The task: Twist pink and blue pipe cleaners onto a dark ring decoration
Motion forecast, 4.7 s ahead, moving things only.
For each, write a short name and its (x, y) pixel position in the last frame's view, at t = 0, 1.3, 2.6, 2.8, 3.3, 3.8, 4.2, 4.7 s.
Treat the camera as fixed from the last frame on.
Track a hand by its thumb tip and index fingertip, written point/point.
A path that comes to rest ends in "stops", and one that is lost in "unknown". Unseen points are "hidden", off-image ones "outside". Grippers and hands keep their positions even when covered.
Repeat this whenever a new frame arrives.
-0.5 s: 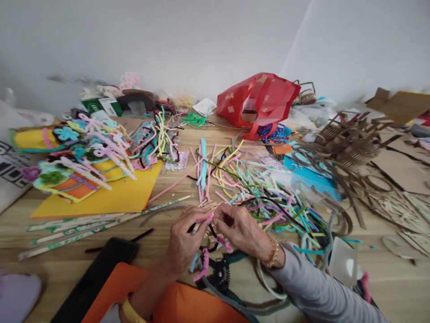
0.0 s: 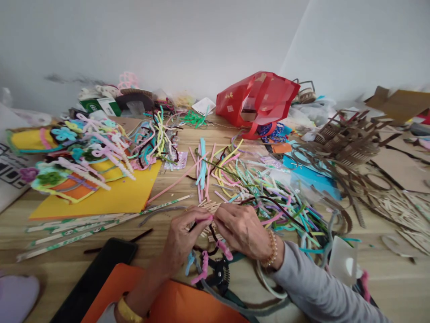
right hand: (216, 223)/(218, 227) (214, 217)/(218, 226) (216, 212)/(216, 226) (214, 210)/(213, 231) (214, 217)/(216, 233) (213, 221)/(220, 232) (213, 215)/(213, 231) (218, 224)/(220, 230)

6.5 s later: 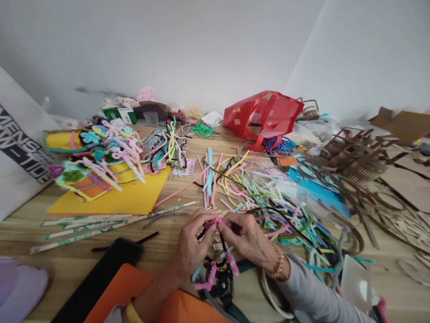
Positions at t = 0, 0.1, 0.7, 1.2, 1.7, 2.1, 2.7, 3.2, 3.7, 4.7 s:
dark ring decoration with pink and blue pipe cleaners: (216, 246) (216, 245) (214, 244) (203, 237) (200, 233) (207, 232) (222, 230) (226, 233) (225, 236) (223, 240)
left hand: (215, 225)/(221, 221) (214, 224)/(219, 221) (214, 222)/(216, 217) (204, 210)/(205, 208) (194, 205)/(194, 205) (200, 209)/(199, 208) (211, 218)/(209, 220) (219, 229)/(220, 220) (220, 230)/(220, 228) (221, 240)/(219, 233)
right hand: (220, 226)/(228, 236) (221, 222)/(228, 238) (218, 229)/(219, 231) (217, 236)/(216, 227) (212, 252)/(211, 232) (217, 225)/(218, 226) (231, 207)/(232, 224) (229, 219)/(228, 223) (225, 229)/(226, 235) (221, 237)/(222, 242)

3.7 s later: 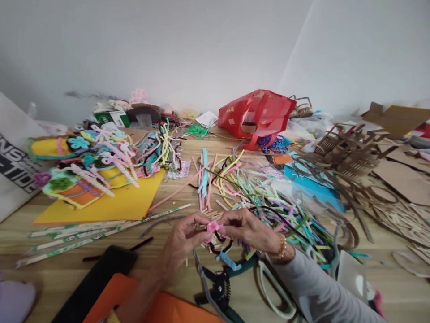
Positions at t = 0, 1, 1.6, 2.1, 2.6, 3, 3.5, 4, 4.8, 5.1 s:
dark ring decoration with pink and blue pipe cleaners: (219, 239) (217, 243) (214, 242) (214, 240) (213, 232) (211, 226) stops
left hand: (214, 233)/(214, 231) (215, 243)/(213, 236) (213, 237)/(212, 231) (208, 234)/(207, 224) (210, 234)/(209, 226) (211, 234)/(213, 233) stops
right hand: (218, 232)/(220, 238) (215, 240)/(216, 245) (212, 234)/(215, 240) (215, 231)/(216, 229) (219, 221)/(220, 216) (217, 222)/(216, 244) (214, 230)/(220, 242) (218, 240)/(218, 243) (215, 235)/(223, 246) (221, 235)/(221, 242)

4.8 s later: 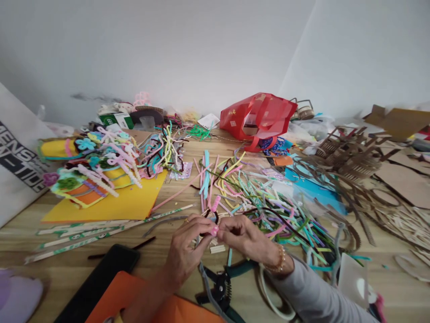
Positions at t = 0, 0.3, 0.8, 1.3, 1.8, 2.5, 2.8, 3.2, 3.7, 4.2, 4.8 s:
dark ring decoration with pink and blue pipe cleaners: (213, 224) (214, 226) (211, 220) (214, 218) (207, 230) (206, 230) (204, 233) (207, 234) (215, 232) stops
left hand: (214, 233)/(219, 234) (215, 234)/(217, 235) (207, 225)/(205, 217) (206, 222)/(208, 212) (200, 216)/(196, 215) (205, 222)/(205, 216) (204, 222)/(207, 217) (210, 230)/(214, 215) (210, 228)/(216, 207) (215, 234)/(221, 219) (217, 236)/(218, 222)
right hand: (217, 235)/(224, 246) (223, 235)/(222, 242) (227, 209)/(225, 221) (229, 206)/(223, 206) (222, 220)/(215, 217) (221, 227)/(212, 218) (215, 231)/(214, 232) (215, 231)/(216, 234) (218, 224)/(217, 225) (218, 227)/(217, 231) (217, 231)/(218, 238)

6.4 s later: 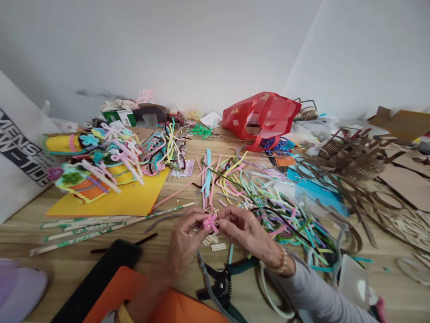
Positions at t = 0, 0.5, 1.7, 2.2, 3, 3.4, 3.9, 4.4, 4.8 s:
left hand: (214, 227)/(215, 221) (214, 230)/(222, 228) (210, 229)/(218, 225) (209, 230)/(219, 225) (215, 228)/(219, 228) (212, 227)/(218, 226) (212, 229)/(219, 230) (212, 229)/(217, 229) (210, 227)/(216, 226)
right hand: (219, 222)/(217, 226) (215, 231)/(218, 232) (216, 226)/(217, 237) (215, 228)/(217, 236) (221, 235)/(221, 239) (219, 221)/(219, 238) (217, 233)/(221, 242) (219, 235)/(219, 238) (219, 219)/(219, 242)

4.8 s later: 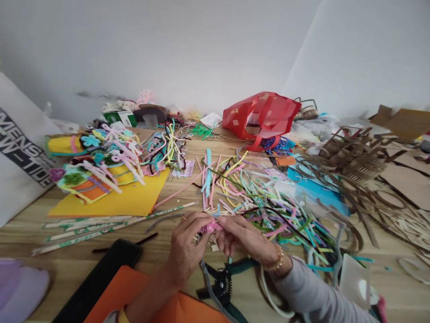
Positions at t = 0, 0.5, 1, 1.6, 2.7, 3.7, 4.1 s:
dark ring decoration with pink and blue pipe cleaners: (212, 226) (213, 225) (211, 229) (212, 217) (212, 221) (215, 228) (215, 229)
left hand: (211, 227)/(217, 226) (211, 228)/(219, 227) (214, 230)/(218, 227) (202, 212)/(203, 209) (207, 217)/(211, 208) (211, 224)/(217, 215) (217, 230)/(217, 220)
right hand: (219, 218)/(219, 241) (216, 227)/(218, 238) (220, 233)/(222, 239) (234, 203)/(234, 193) (223, 224)/(220, 222) (222, 227)/(226, 221) (220, 228)/(225, 226)

